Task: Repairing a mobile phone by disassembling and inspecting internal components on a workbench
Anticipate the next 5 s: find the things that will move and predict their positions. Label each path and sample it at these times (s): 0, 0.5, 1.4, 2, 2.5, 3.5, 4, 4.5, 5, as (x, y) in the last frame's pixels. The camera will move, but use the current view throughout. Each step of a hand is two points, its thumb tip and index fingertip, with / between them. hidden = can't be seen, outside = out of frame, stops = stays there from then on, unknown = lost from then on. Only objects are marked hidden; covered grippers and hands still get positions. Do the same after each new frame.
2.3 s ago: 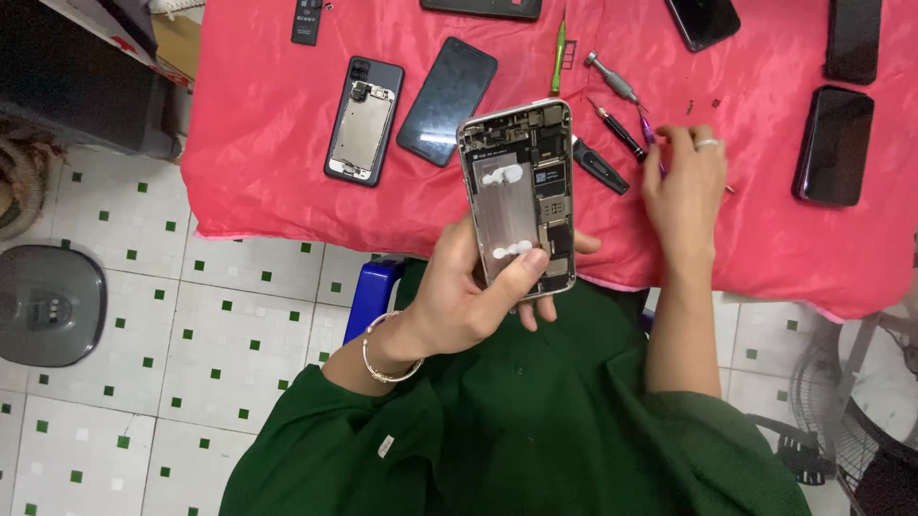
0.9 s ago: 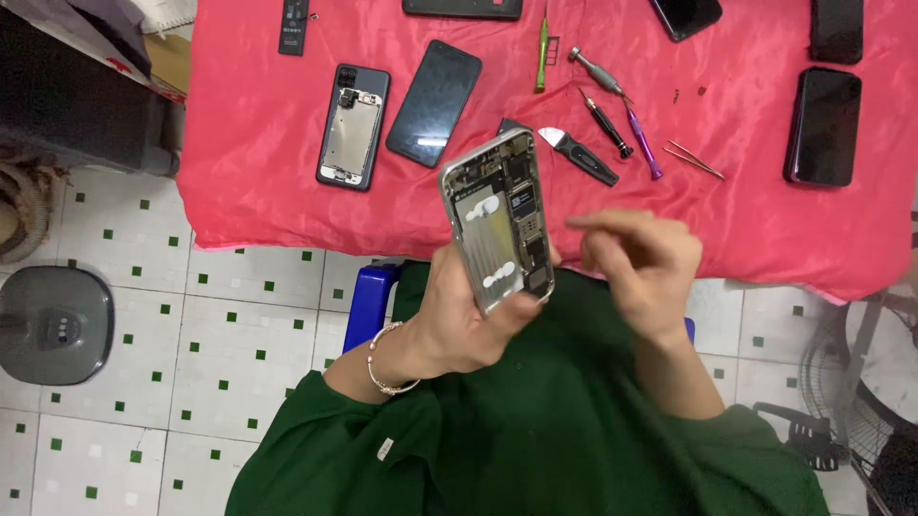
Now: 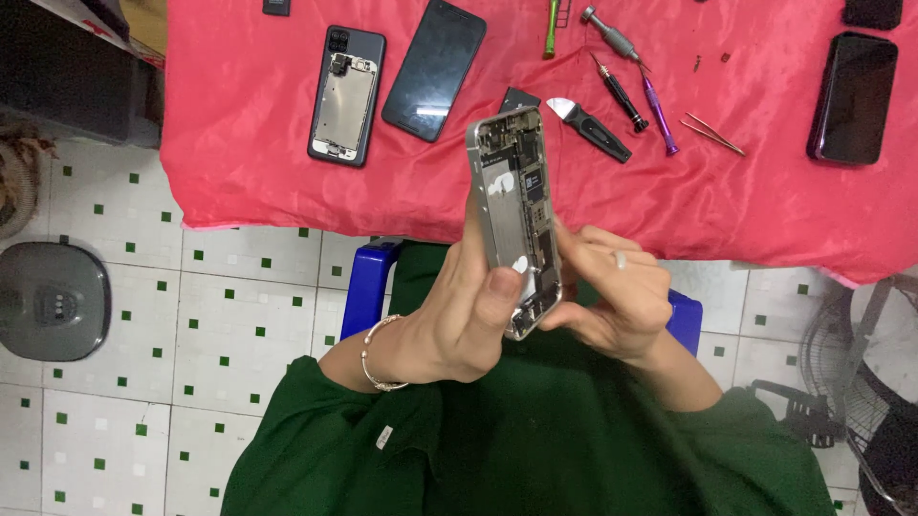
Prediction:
opened silver phone chassis: (515, 219) (542, 231) (543, 224) (541, 233) (556, 272) (594, 253) (593, 253) (602, 263) (596, 263)
left hand: (515, 273)/(498, 168) (540, 280)/(504, 141) (583, 254)/(570, 277) (576, 268)/(619, 224) (569, 363)/(572, 202) (607, 291)/(590, 224) (607, 279)/(603, 222) (609, 296)/(600, 227) (607, 292)/(606, 222)
right hand: (536, 320)/(549, 229) (579, 347)/(589, 247) (584, 315)/(598, 262) (637, 270)/(620, 239) (660, 265)/(626, 241) (632, 271)/(632, 231) (628, 263)/(621, 232) (640, 264)/(642, 226) (628, 256)/(630, 224)

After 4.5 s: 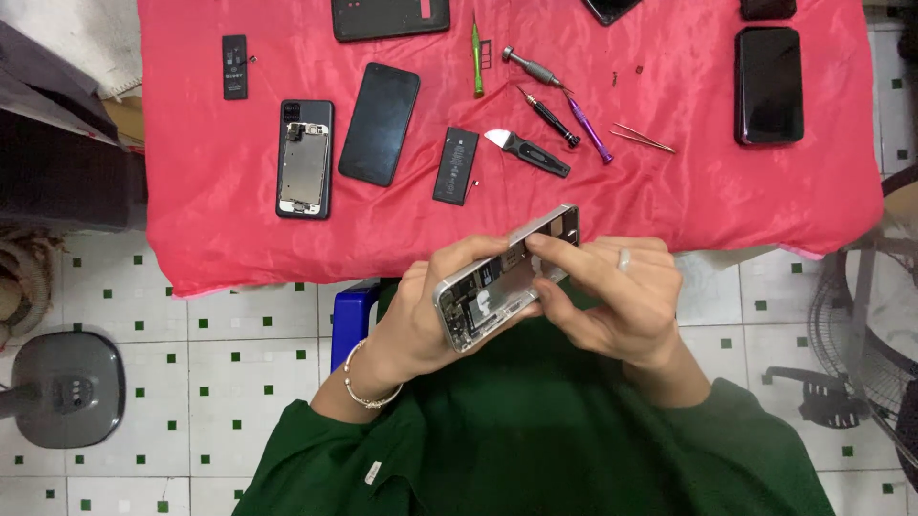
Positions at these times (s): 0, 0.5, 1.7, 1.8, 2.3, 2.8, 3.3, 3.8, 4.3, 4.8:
opened silver phone chassis: (506, 277) (504, 276) (499, 263) (500, 271) (498, 283) (498, 300) (503, 308) (510, 311) stops
left hand: (527, 304)/(498, 245) (525, 301)/(500, 241) (512, 302)/(486, 219) (509, 313)/(482, 224) (512, 343)/(496, 231) (512, 369)/(494, 249) (499, 383)/(497, 257) (505, 385)/(502, 263) stops
right hand: (536, 272)/(528, 239) (530, 266)/(523, 239) (569, 251)/(575, 226) (571, 247)/(583, 194) (568, 266)/(573, 238) (572, 287)/(576, 250) (586, 293)/(589, 259) (592, 296)/(594, 263) stops

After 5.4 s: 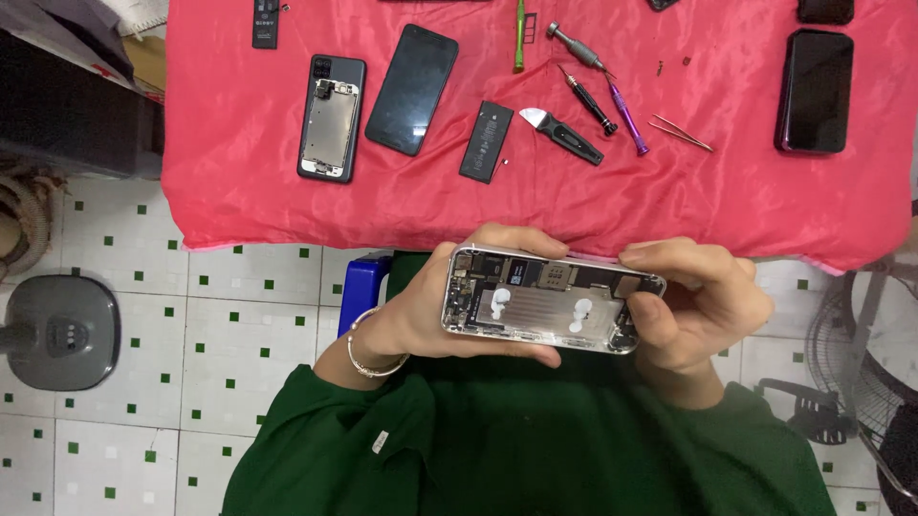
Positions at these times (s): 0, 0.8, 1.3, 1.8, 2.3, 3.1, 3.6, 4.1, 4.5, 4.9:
opened silver phone chassis: (551, 300) (544, 284) (545, 239) (546, 203) (544, 192) (544, 189) (536, 188) (541, 196) (540, 192) (550, 193)
left hand: (544, 368)/(556, 251) (544, 355)/(558, 233) (555, 302)/(550, 276) (507, 244)/(506, 179) (505, 228)/(511, 160) (537, 244)/(525, 149) (536, 251)/(513, 153) (536, 248)/(516, 165) (536, 255)/(505, 152) (535, 305)/(520, 171)
right hand: (642, 289)/(640, 255) (635, 261)/(632, 244) (627, 241)/(631, 216) (600, 251)/(605, 244) (573, 239)/(580, 252) (562, 237)/(570, 259) (559, 234)/(562, 256) (561, 247)/(571, 266) (564, 242)/(567, 263) (579, 233)/(570, 258)

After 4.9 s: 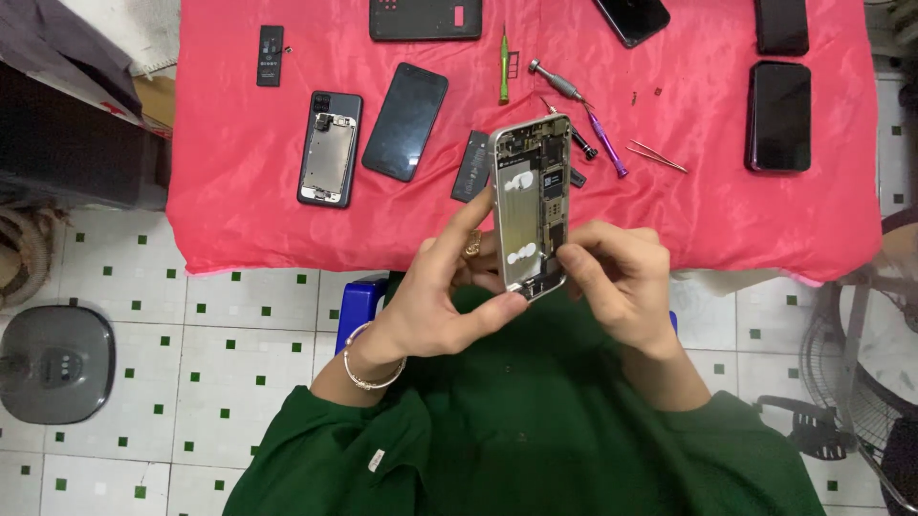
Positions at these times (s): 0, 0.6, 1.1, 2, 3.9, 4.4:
opened silver phone chassis: (532, 208) (534, 215) (530, 207) (512, 217) (414, 168) (411, 171)
left hand: (521, 310)/(504, 188) (541, 336)/(510, 192) (516, 268)/(504, 196) (522, 254)/(504, 201) (453, 209)/(413, 155) (435, 204)/(419, 161)
right hand: (561, 244)/(554, 268) (566, 238)/(554, 262) (550, 251)/(553, 265) (536, 266)/(543, 277) outside (520, 417)/(551, 418)

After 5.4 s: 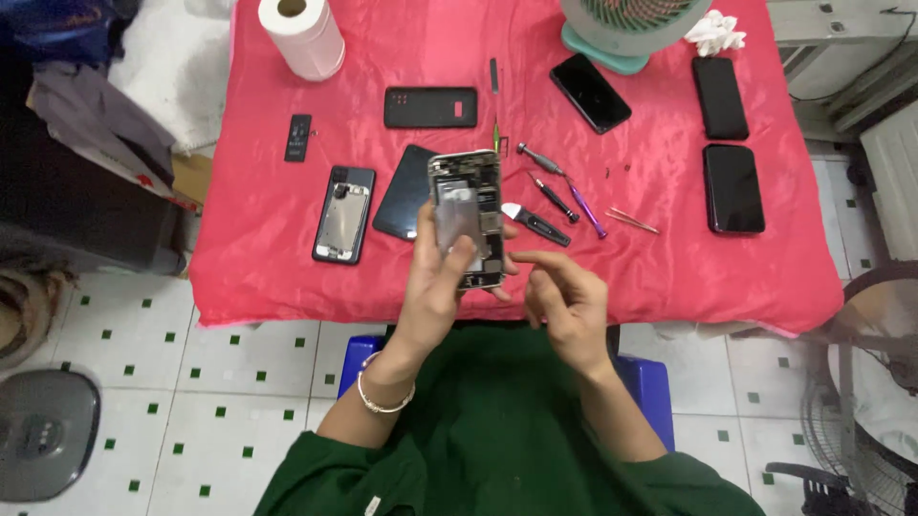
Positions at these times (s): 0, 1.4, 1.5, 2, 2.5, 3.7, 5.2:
opened silver phone chassis: (468, 219) (497, 276) (497, 277) (497, 280) (521, 308) (572, 380) (546, 344)
left hand: (461, 240)/(467, 203) (460, 290)/(482, 229) (462, 289)/(483, 228) (469, 305)/(490, 239) (481, 325)/(514, 255) (491, 354)/(514, 320) (516, 347)/(511, 315)
right hand: (538, 275)/(516, 258) (512, 353)/(507, 313) (514, 354)/(509, 317) (509, 343)/(504, 316) (548, 349)/(545, 341) (629, 378)/(537, 299) (557, 310)/(513, 337)

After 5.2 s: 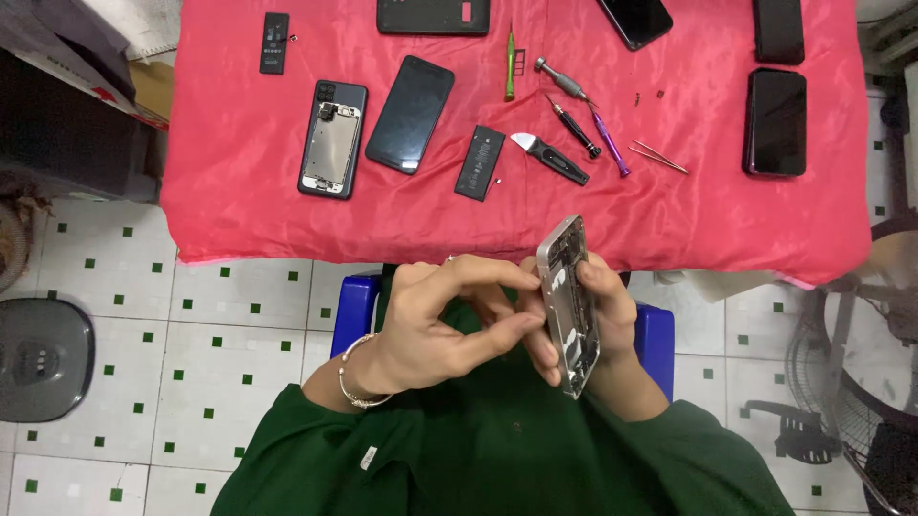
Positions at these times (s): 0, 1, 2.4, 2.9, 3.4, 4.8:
opened silver phone chassis: (569, 305) (564, 284) (544, 271) (546, 273) (547, 270) (544, 319)
left hand: (542, 315)/(540, 278) (513, 250)/(520, 235) (504, 224)/(513, 217) (502, 230)/(509, 225) (507, 234)/(508, 224) (516, 250)/(519, 228)
right hand: (586, 267)/(531, 295) (556, 273)/(516, 271) (545, 255)/(515, 274) (550, 252)/(518, 264) (547, 263)/(523, 256) (572, 347)/(549, 227)

